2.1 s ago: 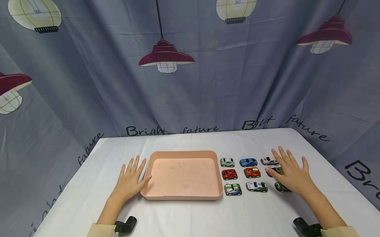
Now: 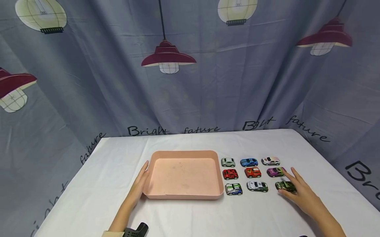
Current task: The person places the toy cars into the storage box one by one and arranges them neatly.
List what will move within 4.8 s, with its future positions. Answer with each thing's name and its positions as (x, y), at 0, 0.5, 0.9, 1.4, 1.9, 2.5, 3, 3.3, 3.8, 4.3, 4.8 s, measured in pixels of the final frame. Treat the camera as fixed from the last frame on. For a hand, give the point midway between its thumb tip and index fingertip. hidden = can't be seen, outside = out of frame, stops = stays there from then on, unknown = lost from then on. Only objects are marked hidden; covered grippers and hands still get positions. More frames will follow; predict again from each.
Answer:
green camouflage toy car: (286, 186) (286, 186) (286, 186) (285, 186) (284, 183) (280, 180) (275, 178) (270, 178) (260, 176) (245, 173) (231, 173)
right hand: (284, 179) (284, 181) (284, 184) (287, 186) (288, 182) (284, 178) (279, 177) (274, 175) (264, 176) (251, 172) (236, 172)

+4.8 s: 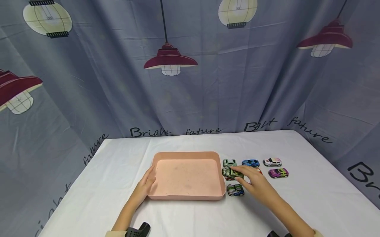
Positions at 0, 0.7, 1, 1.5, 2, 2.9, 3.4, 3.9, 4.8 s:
green camouflage toy car: (233, 173) (210, 175) (199, 177) (184, 179) (171, 183) (166, 188) stops
right hand: (238, 173) (214, 175) (203, 176) (188, 179) (175, 183) (170, 188) (170, 187) (171, 180) (179, 175)

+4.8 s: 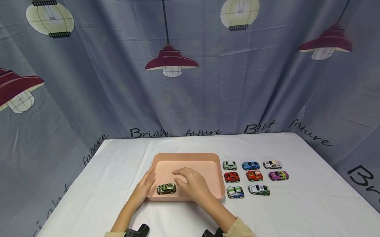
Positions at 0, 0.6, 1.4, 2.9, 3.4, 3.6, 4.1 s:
right hand: (178, 176) (189, 174) (211, 175) (265, 172) (283, 165) (286, 166) (282, 169)

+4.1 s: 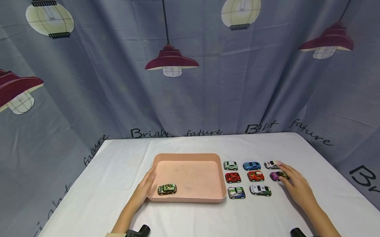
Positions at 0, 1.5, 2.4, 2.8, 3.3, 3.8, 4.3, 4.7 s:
purple toy car: (279, 176) (276, 172) (261, 166) (245, 165) (222, 164) (200, 167) (181, 169) (169, 172)
right hand: (283, 169) (282, 171) (266, 167) (250, 166) (226, 165) (204, 168) (184, 169) (172, 172)

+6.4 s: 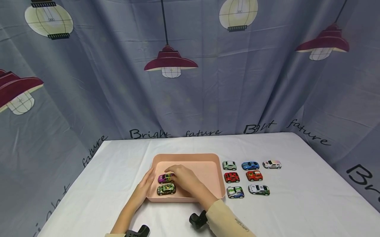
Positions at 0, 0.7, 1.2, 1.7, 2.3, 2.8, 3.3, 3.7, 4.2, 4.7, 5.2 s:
right hand: (172, 175) (178, 170) (188, 167) (195, 169) (206, 171) (217, 174) (230, 174) (242, 170) (260, 163) (272, 160) (271, 165)

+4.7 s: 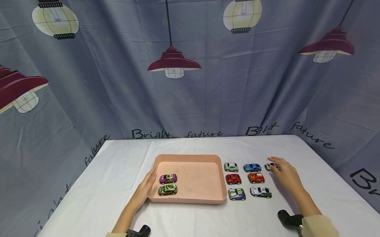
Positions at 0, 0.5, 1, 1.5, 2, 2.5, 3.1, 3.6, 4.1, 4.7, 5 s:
white and pink toy car: (273, 167) (273, 167) (273, 166) (270, 165) (261, 162) (250, 160) (227, 162) (197, 167) (179, 165) (169, 170) (168, 171)
right hand: (274, 162) (273, 167) (275, 165) (274, 164) (264, 161) (252, 160) (229, 163) (199, 167) (181, 165) (173, 168) (172, 170)

